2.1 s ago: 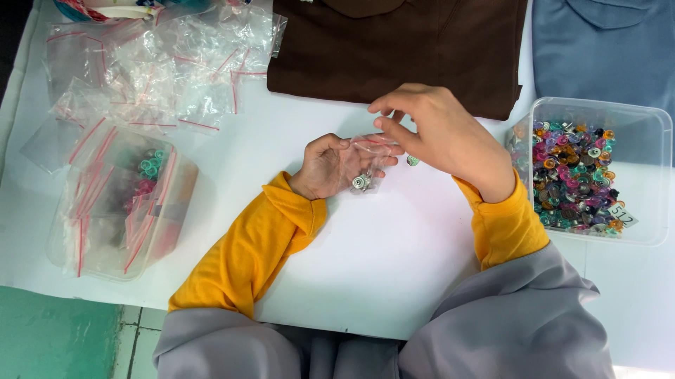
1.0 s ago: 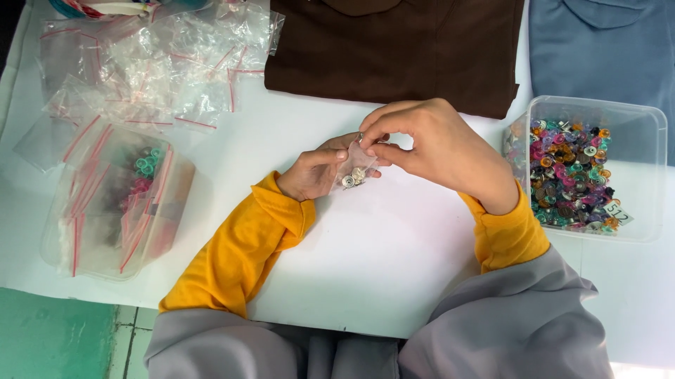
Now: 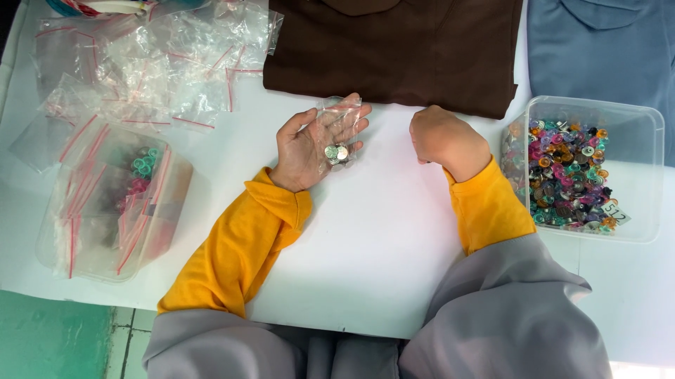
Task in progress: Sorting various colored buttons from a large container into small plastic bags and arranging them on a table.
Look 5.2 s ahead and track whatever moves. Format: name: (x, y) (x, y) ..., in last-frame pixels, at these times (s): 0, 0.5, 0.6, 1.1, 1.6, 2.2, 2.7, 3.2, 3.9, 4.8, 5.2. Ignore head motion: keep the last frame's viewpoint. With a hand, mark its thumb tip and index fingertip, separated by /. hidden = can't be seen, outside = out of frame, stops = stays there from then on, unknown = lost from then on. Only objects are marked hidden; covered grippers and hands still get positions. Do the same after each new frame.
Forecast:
small zip bag of silver buttons: (337, 133) (355, 162) (354, 162) (342, 139) (346, 102) (363, 98) (367, 106) (359, 104) (361, 114) (358, 105) (365, 110)
silver button: (414, 132) (384, 114) hidden hidden hidden hidden hidden hidden hidden hidden hidden
left hand: (311, 109)/(358, 103) (344, 148)/(380, 144) (346, 149)/(380, 147) (315, 115)/(360, 102) (313, 97)/(332, 76) (342, 120)/(345, 109) (355, 127)/(355, 118) (359, 130)/(351, 122) (357, 128)/(353, 121) (349, 114)/(353, 118) (351, 121)/(351, 116)
right hand: (425, 160)/(424, 152) (366, 132)/(375, 134) (360, 141)/(370, 142) (367, 109)/(370, 101) (337, 107)/(331, 113) (359, 115)/(357, 105) (363, 119)/(362, 115) (356, 124)/(357, 122) (358, 126)/(359, 121) (368, 117)/(361, 109) (359, 128)/(360, 121)

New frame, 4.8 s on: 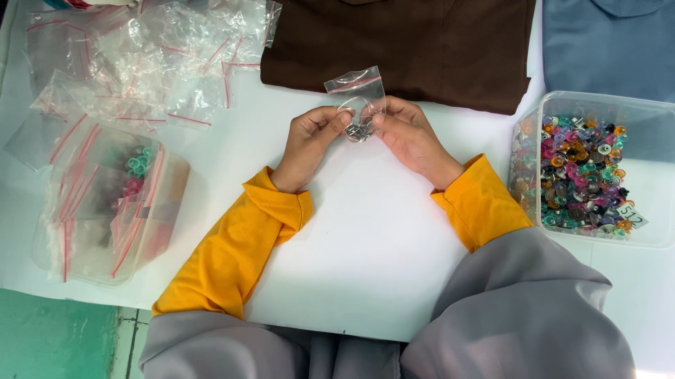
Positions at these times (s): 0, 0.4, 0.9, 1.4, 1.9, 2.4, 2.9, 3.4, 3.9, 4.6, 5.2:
small zip bag of silver buttons: (359, 104) (367, 109) (351, 107) (352, 104) (362, 99) (362, 121) (370, 105) (380, 105) (365, 104) (361, 136) (361, 135)
left hand: (350, 114)/(353, 118) (352, 120)/(352, 115) (345, 123)/(342, 115) (356, 121)/(357, 118) (370, 143)/(365, 124) (365, 144)/(358, 135) (363, 140)/(351, 134) (360, 125)/(363, 118) (347, 117)/(347, 112) (346, 126)/(347, 121) (340, 111)/(338, 117)
right hand: (369, 117)/(362, 109) (360, 128)/(361, 120) (364, 126)/(361, 118) (366, 125)/(363, 115) (367, 118)/(366, 110) (366, 129)/(369, 118) (367, 125)/(368, 119) (368, 124)/(369, 118) (368, 127)/(365, 113) (373, 117)/(368, 108) (378, 107)/(387, 113)

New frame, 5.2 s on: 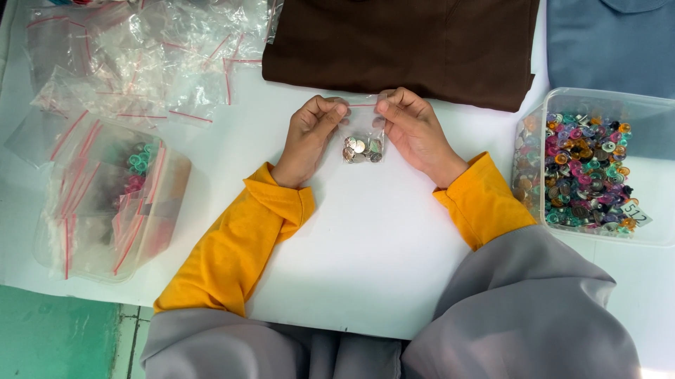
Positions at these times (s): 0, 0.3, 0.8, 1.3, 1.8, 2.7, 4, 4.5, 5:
small zip bag of silver buttons: (363, 132) (364, 133) (362, 139) (361, 144) (359, 140) (348, 140) (138, 153) (159, 178) (143, 166)
left hand: (342, 108)/(340, 114) (346, 107)/(349, 113) (357, 119)/(356, 119) (360, 123)/(360, 124) (351, 112)/(351, 120) (342, 129)/(327, 101) (158, 211)/(148, 214) (148, 220)/(149, 210) (134, 207)/(133, 199)
right hand: (381, 103)/(389, 109) (380, 104)/(384, 109) (370, 118)/(379, 122) (363, 126)/(371, 130) (370, 117)/(376, 122) (352, 165)/(346, 146) (104, 159)/(105, 159) (155, 173)/(135, 174) (134, 167)/(125, 170)

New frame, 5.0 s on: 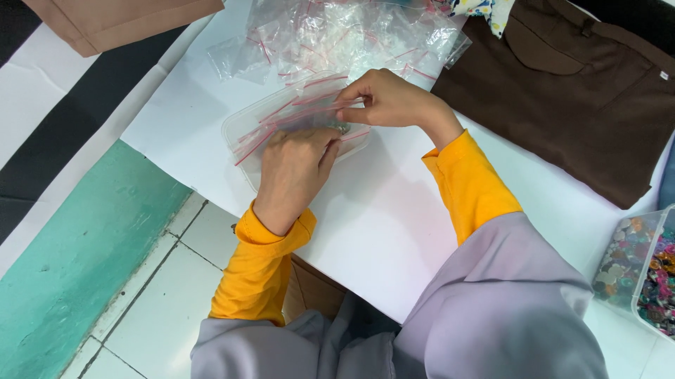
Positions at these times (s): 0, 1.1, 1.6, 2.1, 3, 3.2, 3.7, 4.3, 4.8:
small zip bag of silver buttons: (332, 116) (331, 139) (333, 136) (337, 133) (327, 128) stops
left hand: (334, 143)/(337, 137) (336, 164)/(346, 149) (336, 165)/(346, 150) (329, 158)/(337, 141) (394, 174)/(395, 150) (428, 182)/(429, 155) (537, 234)/(564, 211) (649, 287)/outside (637, 263)/(666, 252)
right hand: (343, 114)/(332, 112) (352, 135)/(335, 134) (349, 128)/(338, 126) (353, 129)/(342, 126) (400, 167)/(399, 147) (439, 177)/(442, 154) (570, 239)/(577, 220) (668, 301)/outside (670, 286)/outside

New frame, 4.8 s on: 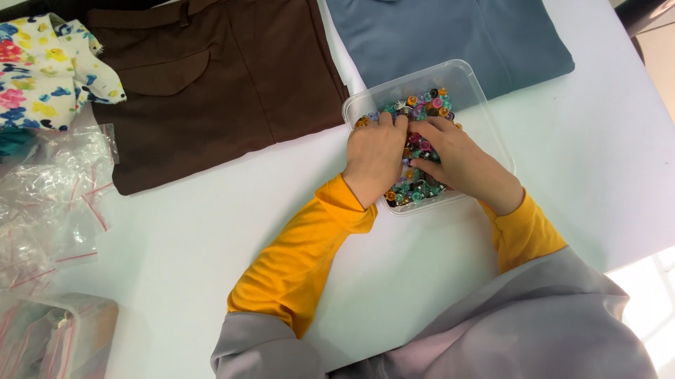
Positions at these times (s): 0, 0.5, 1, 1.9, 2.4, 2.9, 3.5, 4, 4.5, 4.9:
left hand: (392, 157)/(395, 133) (395, 135)/(410, 114) (411, 150)/(416, 110) (388, 141)/(408, 111) (391, 154)/(395, 139) (388, 147)/(398, 141) (395, 139)/(406, 117) (395, 144)/(407, 119) (407, 161)/(402, 155) (409, 144)/(412, 131)
right hand: (414, 162)/(405, 128) (441, 127)/(421, 112) (424, 133)/(421, 117) (435, 129)/(425, 114) (426, 142)/(419, 131) (423, 155)/(421, 134) (444, 123)/(425, 110) (449, 123)/(428, 111) (438, 142)/(430, 126) (427, 146)/(423, 135)

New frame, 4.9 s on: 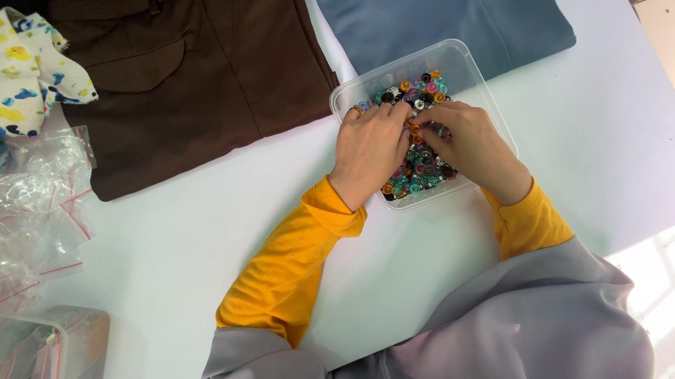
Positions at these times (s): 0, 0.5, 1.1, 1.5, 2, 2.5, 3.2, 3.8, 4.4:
translucent purple button: hidden (412, 109) (267, 185) (260, 191) (258, 190) (257, 188) (253, 190) (252, 192) (247, 197)
left hand: (404, 132)/(406, 118) (418, 116)/(415, 94) (287, 177)/(284, 170) (266, 192)/(268, 184) (269, 192)/(266, 178) (269, 194)/(265, 180) (265, 191)/(265, 179) (263, 193)/(263, 181) (333, 214)/(333, 198)
right hand: (423, 133)/(418, 121) (413, 121)/(422, 94) (315, 249)/(305, 246) (282, 188)/(278, 183) (284, 192)/(278, 178) (289, 181)/(278, 176) (286, 182)/(278, 175) (287, 181)/(275, 174) (341, 252)/(331, 248)

